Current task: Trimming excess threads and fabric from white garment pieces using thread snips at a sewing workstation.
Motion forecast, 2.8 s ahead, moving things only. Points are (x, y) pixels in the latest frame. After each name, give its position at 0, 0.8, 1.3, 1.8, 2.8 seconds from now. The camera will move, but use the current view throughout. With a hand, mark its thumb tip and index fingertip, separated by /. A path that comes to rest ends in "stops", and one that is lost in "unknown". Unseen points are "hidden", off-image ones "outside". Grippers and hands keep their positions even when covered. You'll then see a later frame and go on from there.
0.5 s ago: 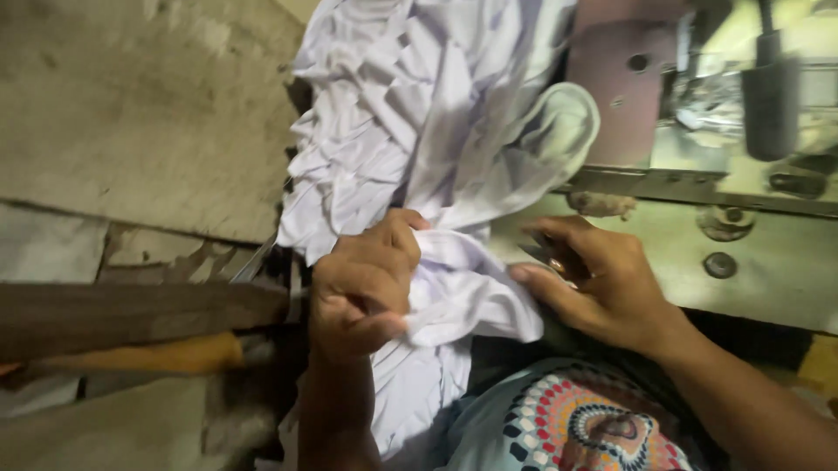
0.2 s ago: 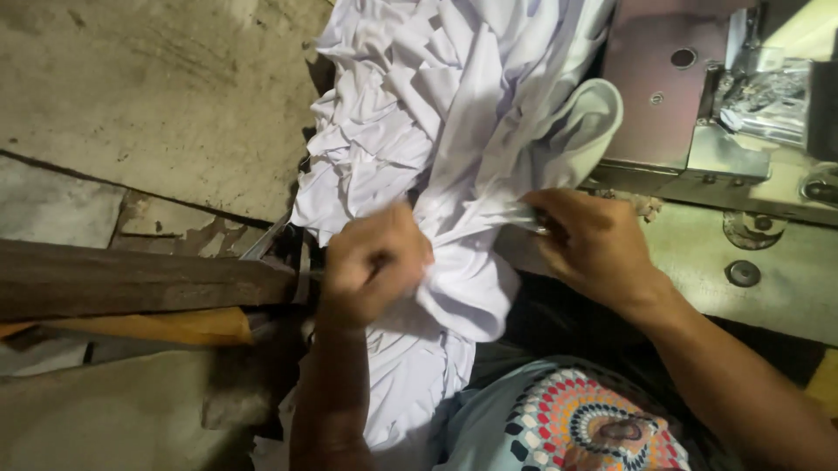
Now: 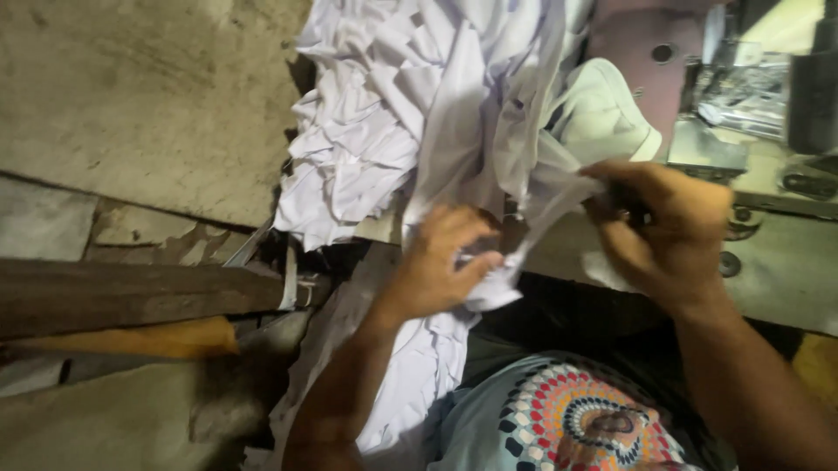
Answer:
white garment piece with bound edge: (530, 177) (555, 175) (553, 174) (550, 171) (530, 163)
metal thread snips: (626, 204) (578, 268) (545, 269) (616, 230) (558, 221)
left hand: (497, 254)/(495, 237) (559, 295)/(562, 296) (544, 293)/(545, 296) (518, 198)/(514, 188) (521, 233)/(540, 202)
right hand: (593, 199)/(589, 179) (574, 276)/(576, 257) (560, 266)/(545, 264) (590, 230)/(608, 206) (557, 224)/(564, 208)

